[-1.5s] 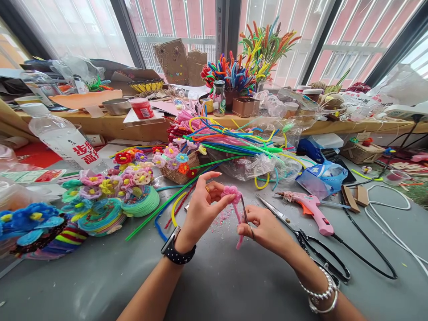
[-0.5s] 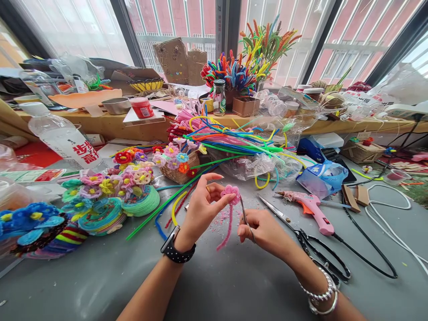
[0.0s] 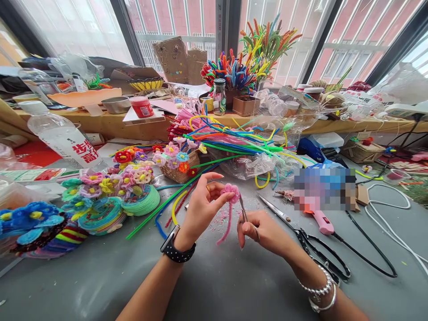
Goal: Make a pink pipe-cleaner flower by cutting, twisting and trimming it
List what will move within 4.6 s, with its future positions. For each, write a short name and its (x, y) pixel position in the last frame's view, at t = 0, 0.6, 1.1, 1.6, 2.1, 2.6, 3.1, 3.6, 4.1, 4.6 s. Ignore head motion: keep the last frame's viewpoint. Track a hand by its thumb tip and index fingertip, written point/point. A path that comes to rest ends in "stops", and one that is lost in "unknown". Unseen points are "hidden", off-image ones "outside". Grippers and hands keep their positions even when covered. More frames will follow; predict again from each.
pink pipe-cleaner flower: (231, 194) (228, 191) (233, 198) (233, 199) (233, 197) (233, 196) (231, 196) (232, 197) (234, 202) (242, 190)
small silver scissors: (245, 217) (246, 215) (244, 216) (245, 216) (246, 217) (245, 216) (249, 216) (251, 212) (249, 220) (252, 208)
left hand: (232, 194)/(222, 179) (229, 191)/(218, 177) (236, 195)/(225, 178) (238, 195)/(227, 179) (240, 199)/(230, 187) (238, 199)/(227, 183) (236, 199)/(227, 183) (237, 201)/(229, 183) (238, 207)/(233, 188) (235, 195)/(236, 205)
right hand: (244, 226)/(242, 250) (238, 220)/(249, 246) (237, 228)/(237, 235) (234, 224)/(240, 239) (233, 222)/(245, 240) (235, 230)/(240, 234) (235, 231)/(251, 240) (236, 221)/(246, 230) (235, 233)/(249, 237) (238, 214)/(249, 230)

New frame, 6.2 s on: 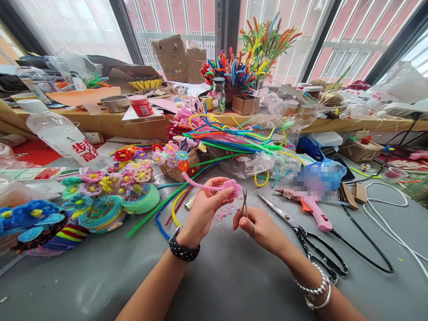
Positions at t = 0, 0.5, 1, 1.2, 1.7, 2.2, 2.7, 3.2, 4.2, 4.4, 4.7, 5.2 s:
left hand: (232, 190)/(229, 182) (236, 192)/(227, 181) (229, 189)/(221, 177) (231, 190)/(224, 178) (235, 193)/(227, 179) (237, 192)/(227, 181) (233, 192)/(224, 180) (234, 193)/(227, 179) (229, 189)/(220, 179) stops
right hand: (241, 220)/(237, 232) (239, 222)/(238, 235) (236, 219)/(246, 242) (240, 215)/(241, 233) (236, 223)/(239, 234) (234, 216)/(239, 237) (239, 219)/(244, 236) (239, 229)/(255, 233) (235, 224)/(254, 231) (235, 224)/(252, 226) (235, 219)/(252, 221) (236, 215)/(252, 217)

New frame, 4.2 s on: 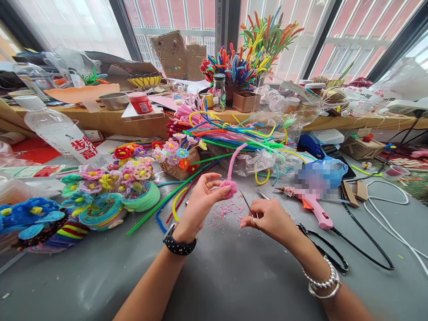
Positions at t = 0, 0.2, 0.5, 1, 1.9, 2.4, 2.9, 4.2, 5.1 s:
pink pipe-cleaner flower: (229, 188) (231, 190) (233, 191) (232, 190) (232, 192) (232, 191) (227, 184) (223, 192) (217, 190)
small silver scissors: (250, 210) (251, 209) (249, 206) (251, 203) (250, 208) (251, 206) (250, 206) (264, 203) (243, 224)
left hand: (230, 187)/(221, 177) (233, 188)/(222, 177) (234, 189)/(226, 178) (233, 188)/(223, 177) (235, 192)/(224, 176) (233, 188)/(223, 177) (227, 182)/(222, 177) (225, 195)/(222, 203) (217, 190)/(217, 196)
right hand: (236, 222)/(255, 229) (236, 222)/(253, 223) (236, 217)/(252, 218) (237, 213)/(253, 215) (236, 217)/(254, 218) (239, 213)/(253, 222) (239, 215)/(255, 226) (253, 205)/(263, 217) (250, 225)/(258, 241)

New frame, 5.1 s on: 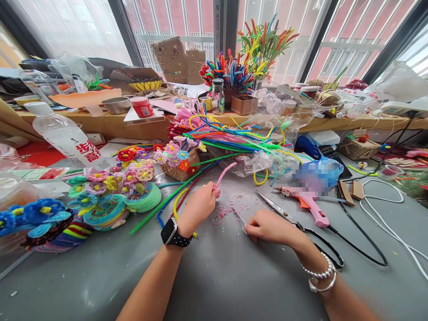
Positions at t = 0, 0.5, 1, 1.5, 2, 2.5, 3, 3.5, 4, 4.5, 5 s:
pink pipe-cleaner flower: (217, 190) (217, 190) (216, 191) (217, 190) (215, 189) (214, 186) (227, 195) (236, 197) (239, 195) stops
small silver scissors: (242, 223) (249, 221) (251, 219) (252, 207) (254, 215) (238, 223) (240, 219) (243, 214) (246, 208) stops
left hand: (217, 190)/(217, 196) (217, 191)/(216, 197) (217, 191)/(216, 197) (216, 191)/(216, 197) (214, 191)/(215, 195) (214, 186)/(216, 190) (231, 193)/(228, 194) (241, 202)/(236, 200) (244, 199)/(239, 201) (242, 196)/(239, 195) (243, 197)/(240, 197)
right hand: (249, 224)/(257, 239) (254, 228)/(260, 244) (256, 227)/(262, 243) (255, 213)/(258, 222) (258, 220)/(263, 227) (248, 224)/(253, 234) (240, 201)/(239, 203) (242, 200)/(241, 204) (244, 199)/(242, 195) (247, 197)/(244, 192) (246, 197)/(243, 200)

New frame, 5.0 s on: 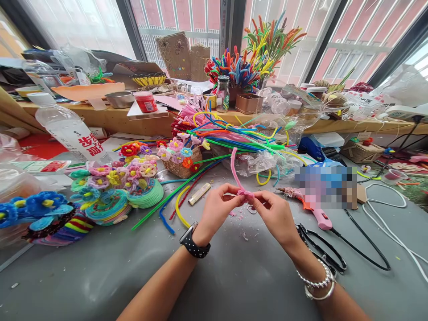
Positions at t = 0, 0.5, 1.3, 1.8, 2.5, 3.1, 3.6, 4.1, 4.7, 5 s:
left hand: (248, 196)/(244, 196) (245, 197)/(248, 200) (246, 200)/(244, 197) (242, 195)/(243, 192) (248, 198)/(248, 195) (248, 201)/(251, 197) (248, 199)/(254, 193) (243, 190)/(244, 187) (246, 193)/(242, 194) (250, 199)/(249, 197)
right hand: (250, 196)/(246, 200) (249, 195)/(248, 203) (254, 194)/(253, 188) (254, 197)/(253, 189) (253, 199)/(252, 197) (255, 199)/(250, 198) (254, 201)/(251, 200) (252, 198)/(250, 199) (254, 197)/(254, 191) (252, 199)/(249, 197)

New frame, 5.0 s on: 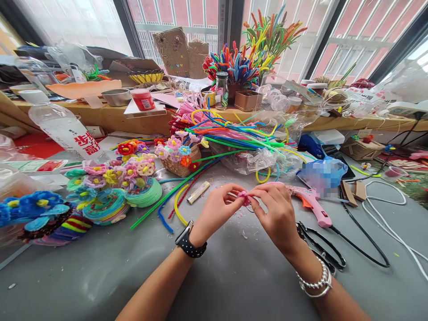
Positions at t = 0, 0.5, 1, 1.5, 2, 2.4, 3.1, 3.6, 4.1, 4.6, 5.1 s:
pink pipe-cleaner flower: (244, 196) (246, 196) (244, 194) (245, 197) (248, 194) (244, 191) (251, 202) (245, 199) (243, 193) (229, 178) (232, 179)
left hand: (249, 197)/(248, 195) (249, 198)/(246, 199) (249, 196)/(245, 196) (248, 198)/(245, 201) (248, 197)/(247, 198) (246, 192)/(241, 191) (252, 201)/(251, 200) (244, 197)/(241, 196) (247, 198)/(245, 187) (230, 183)/(235, 180) (234, 182)/(240, 184)
right hand: (251, 198)/(248, 196) (252, 197)/(252, 198) (252, 197)/(250, 194) (252, 197)/(250, 196) (252, 195)/(252, 195) (251, 196)/(248, 193) (254, 194)/(253, 197) (256, 198)/(261, 208) (254, 194)/(249, 197) (252, 197)/(239, 197) (239, 206)/(235, 216)

